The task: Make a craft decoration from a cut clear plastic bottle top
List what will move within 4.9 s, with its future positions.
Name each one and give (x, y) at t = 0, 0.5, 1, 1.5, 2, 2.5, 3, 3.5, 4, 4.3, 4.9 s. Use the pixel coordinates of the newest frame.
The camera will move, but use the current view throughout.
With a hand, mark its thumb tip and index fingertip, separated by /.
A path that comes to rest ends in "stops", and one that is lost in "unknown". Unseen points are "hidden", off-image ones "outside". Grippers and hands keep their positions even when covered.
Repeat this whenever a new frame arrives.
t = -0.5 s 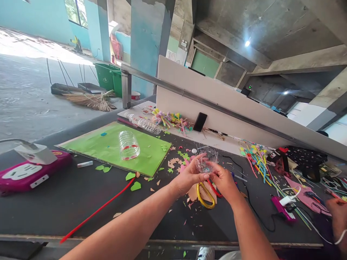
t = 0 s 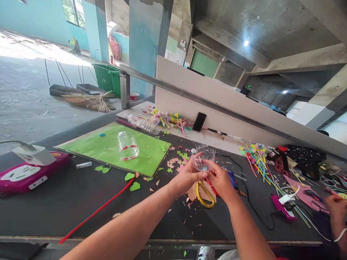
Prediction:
cut clear plastic bottle top: (205, 159) (204, 160) (205, 159) (208, 162) (213, 170) (211, 168) (211, 163) (212, 169) (212, 170) (210, 165) (208, 162)
left hand: (207, 175)/(203, 152) (206, 175)/(205, 156) (206, 174)/(204, 157) (207, 174)/(204, 159) (211, 181)/(209, 166) (210, 179)/(207, 164) (207, 176)/(206, 161) (208, 181)/(209, 166) (208, 183)/(209, 168) (206, 178)/(207, 164) (206, 173)/(207, 165)
right hand: (203, 171)/(202, 162) (205, 173)/(203, 161) (215, 168)/(211, 167) (225, 170)/(222, 173) (228, 165)/(227, 170) (223, 168)/(222, 171) (229, 168)/(227, 162) (229, 169)/(227, 165) (229, 170)/(226, 168) (230, 171)/(228, 168) (226, 174)/(222, 175)

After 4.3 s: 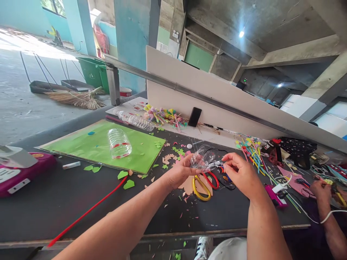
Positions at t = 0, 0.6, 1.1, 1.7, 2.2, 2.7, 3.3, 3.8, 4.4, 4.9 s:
cut clear plastic bottle top: (205, 159) (203, 157) (204, 160) (205, 162) (208, 174) (207, 173) (205, 167) (206, 172) (205, 178) (210, 196)
left hand: (201, 173)/(202, 159) (201, 167)/(203, 159) (202, 170)/(204, 162) (203, 175)/(206, 163) (204, 188)/(205, 174) (203, 187)/(204, 173) (204, 179)/(202, 171) (202, 183)/(200, 173) (202, 189)/(202, 177) (200, 205)/(208, 192)
right hand: (225, 165)/(222, 162) (221, 167)/(217, 169) (215, 164)/(212, 167) (215, 163)/(216, 166) (216, 175)/(214, 176) (217, 173)/(216, 171) (213, 169)/(213, 165) (216, 169)/(214, 169) (214, 175)/(211, 176) (212, 182)/(212, 185)

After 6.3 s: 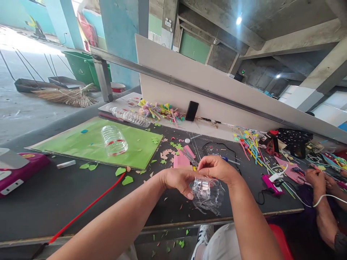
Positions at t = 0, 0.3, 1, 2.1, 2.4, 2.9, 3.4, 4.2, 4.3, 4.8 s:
cut clear plastic bottle top: (207, 194) (208, 179) (205, 168) (205, 162) (205, 162) (205, 161) (203, 161) (204, 162) (204, 163) (203, 158)
left hand: (192, 202)/(212, 189) (196, 189)/(209, 167) (194, 179)/(207, 157) (196, 172)/(205, 156) (196, 172)/(206, 157) (197, 169)/(204, 157) (196, 167)/(204, 157) (194, 169)/(205, 157) (194, 172)/(205, 155) (195, 170)/(202, 149)
right hand: (198, 173)/(199, 171) (204, 163)/(206, 162) (217, 152)/(215, 150) (216, 152)/(213, 154) (214, 151)/(212, 153) (213, 151)/(210, 152) (212, 154)/(207, 154) (214, 154)/(209, 155) (215, 154)/(209, 155) (218, 154)/(211, 154)

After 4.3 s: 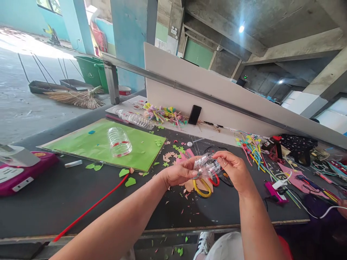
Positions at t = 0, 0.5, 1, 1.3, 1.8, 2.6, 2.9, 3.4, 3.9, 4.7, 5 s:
cut clear plastic bottle top: (207, 167) (207, 162) (209, 166) (210, 176) (208, 166) (207, 164) (205, 160) (202, 155) (197, 149) (194, 149) (194, 150)
left hand: (197, 176)/(208, 159) (198, 173)/(206, 153) (200, 178)/(207, 157) (201, 185)/(211, 164) (200, 175)/(209, 159) (201, 172)/(208, 161) (201, 167)/(205, 157) (199, 162)/(200, 153) (195, 156)/(196, 149) (190, 159)/(193, 141) (189, 160)/(194, 141)
right hand: (218, 158)/(213, 159) (221, 158)/(215, 159) (222, 157)/(216, 157) (228, 151)/(222, 152) (228, 151)/(222, 153) (215, 157)/(211, 160) (215, 156)/(213, 156) (213, 156)/(213, 157) (196, 166)/(193, 166) (200, 162)/(200, 166) (198, 164)/(199, 167)

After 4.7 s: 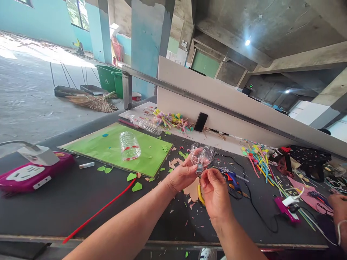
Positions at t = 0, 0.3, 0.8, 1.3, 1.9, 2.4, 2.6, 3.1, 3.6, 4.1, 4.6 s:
cut clear plastic bottle top: (202, 157) (202, 159) (207, 164) (209, 167) (209, 167) (210, 165) (206, 161) (214, 163) (226, 163) (219, 163) (221, 167)
left hand: (198, 167)/(201, 148) (197, 168)/(202, 149) (199, 175)/(208, 157) (202, 178)/(209, 159) (203, 177)/(209, 159) (202, 175)/(209, 158) (199, 170)/(206, 155) (212, 174)/(213, 156) (215, 158)/(216, 150) (212, 170)/(214, 160) (211, 165)/(212, 160)
right hand: (208, 171)/(207, 175) (206, 174)/(207, 177) (209, 176)/(211, 184) (212, 178)/(212, 183) (219, 177)/(219, 175) (222, 169)/(221, 170) (221, 168)/(220, 161) (213, 172)/(215, 157) (224, 170)/(230, 157) (214, 172)/(225, 157) (216, 172)/(225, 159)

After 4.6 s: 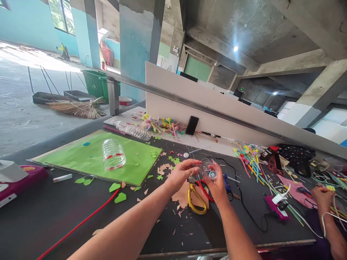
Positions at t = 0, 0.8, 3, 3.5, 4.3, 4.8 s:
cut clear plastic bottle top: (209, 170) (214, 168) hidden hidden (203, 170) (193, 180)
left hand: (198, 169)/(200, 164) (198, 168)/(199, 171) unknown
right hand: (205, 176)/(214, 162) (213, 171)/(215, 164) unknown

